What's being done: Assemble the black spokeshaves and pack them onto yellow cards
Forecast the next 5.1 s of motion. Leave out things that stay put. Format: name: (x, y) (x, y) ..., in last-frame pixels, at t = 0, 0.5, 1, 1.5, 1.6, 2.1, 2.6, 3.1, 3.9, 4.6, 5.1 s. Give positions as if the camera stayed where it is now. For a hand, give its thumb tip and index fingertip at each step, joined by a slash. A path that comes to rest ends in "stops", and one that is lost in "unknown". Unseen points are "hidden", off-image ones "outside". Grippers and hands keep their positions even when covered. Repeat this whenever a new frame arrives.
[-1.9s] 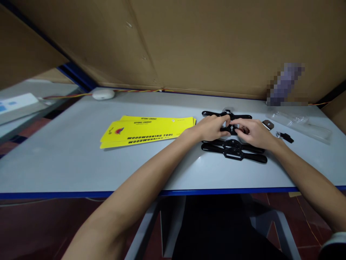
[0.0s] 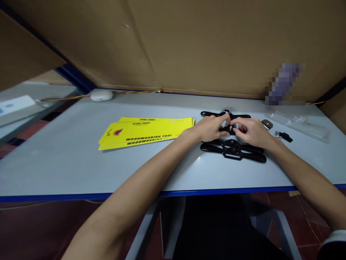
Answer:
left hand: (227, 134)/(228, 125) (227, 134)/(227, 126) (227, 133)/(227, 126) (227, 133)/(227, 126) (227, 134)/(227, 126) (227, 133)/(226, 126) (227, 134)/(226, 127) (227, 134)/(223, 131) stops
right hand: (235, 130)/(229, 126) (238, 128)/(235, 127) (238, 129)/(236, 130) (235, 130)/(229, 124) (234, 130)/(229, 126) (235, 133)/(234, 134) (236, 132)/(231, 129) stops

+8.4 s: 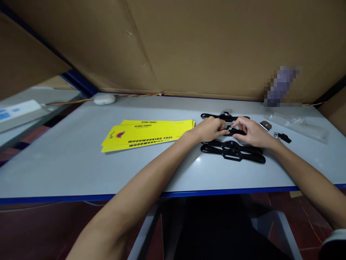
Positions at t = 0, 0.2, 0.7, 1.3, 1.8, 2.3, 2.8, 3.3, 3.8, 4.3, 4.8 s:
black spokeshave: (231, 131) (231, 132) (230, 132) (229, 132) (230, 130) (230, 130) (228, 128) (225, 122) stops
slotted steel blade: (265, 125) (265, 125) (265, 125) (265, 125) (265, 125) (265, 125) (265, 125) (261, 127) (257, 129) (254, 131) (245, 128)
left hand: (228, 132)/(219, 133) (229, 132)/(219, 134) (228, 130)/(220, 135) (227, 127)/(221, 130) (227, 131)/(226, 124) (226, 129)/(226, 124) (226, 133)/(228, 122) (222, 125)/(223, 114) (229, 139)/(223, 136) (228, 133)/(223, 135) (229, 132)/(224, 136)
right hand: (234, 136)/(233, 130) (234, 136)/(233, 130) (233, 136)/(234, 131) (233, 134)/(231, 131) (233, 134)/(231, 126) (232, 134)/(229, 122) (232, 132)/(228, 121) (257, 117)/(259, 116) unknown

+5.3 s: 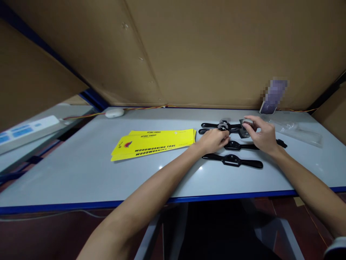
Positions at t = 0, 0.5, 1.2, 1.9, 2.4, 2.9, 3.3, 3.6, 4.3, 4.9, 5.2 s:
slotted steel blade: (247, 125) (239, 138) (236, 143) (233, 139) (233, 141) (233, 141) (233, 143) (233, 142) (231, 140) stops
slotted steel blade: (244, 132) hidden hidden (244, 137) (247, 135) (249, 136) (251, 136) (250, 135) (250, 135) (250, 135) hidden
black cap plate: (282, 143) (282, 143) (282, 143) (282, 143) (282, 143) (282, 143) (276, 143) (271, 143) (260, 143) (256, 127) (226, 138)
small silver screws: (272, 141) (272, 141) hidden hidden hidden hidden hidden (273, 141) (244, 146) stops
left hand: (228, 138)/(224, 142) (227, 136)/(227, 137) (229, 136)/(227, 138) (229, 138)/(232, 134) (228, 140)/(233, 135) (230, 142)/(232, 137) (230, 145)/(231, 139) (232, 148)/(232, 139) (232, 147)/(232, 136) (230, 145)/(230, 136) (230, 145)/(230, 136)
right hand: (244, 125)/(242, 119) (238, 131)/(235, 126) (241, 130)/(237, 130) (236, 140)/(232, 134) (249, 129)/(242, 129) (242, 134)/(236, 135) (252, 126)/(247, 125) (272, 134)/(270, 132) (262, 145)/(253, 139) (253, 129)/(250, 126) (230, 137)/(225, 132)

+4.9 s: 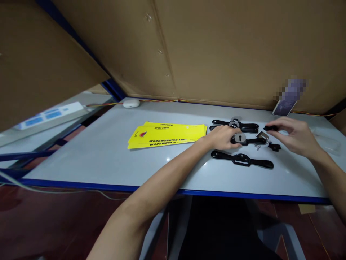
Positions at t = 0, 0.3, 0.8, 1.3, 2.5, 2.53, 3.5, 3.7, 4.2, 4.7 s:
black cap plate: (271, 129) (238, 136) (240, 138) (240, 139) stops
right hand: (267, 131)/(263, 127) (241, 136)/(236, 131) (247, 136)/(246, 134) (253, 145)/(250, 147) (242, 137)/(242, 139) (241, 138)/(242, 139) (242, 141)/(237, 138) (241, 139)/(242, 139) (243, 136)/(243, 138) (245, 139)/(244, 141)

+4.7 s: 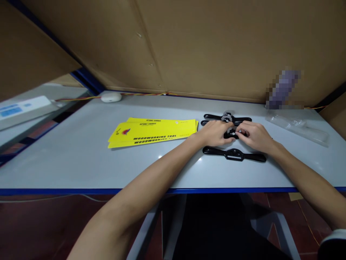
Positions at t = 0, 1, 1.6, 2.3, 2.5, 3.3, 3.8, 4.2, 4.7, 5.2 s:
right hand: (238, 133)/(237, 135) (237, 132)/(235, 133) (237, 132)/(235, 133) (236, 133)/(232, 133) (236, 132)/(232, 133) (234, 134)/(236, 137) (235, 134)/(230, 133) (233, 134)/(235, 132) (233, 130)/(238, 137) (235, 131)/(238, 133)

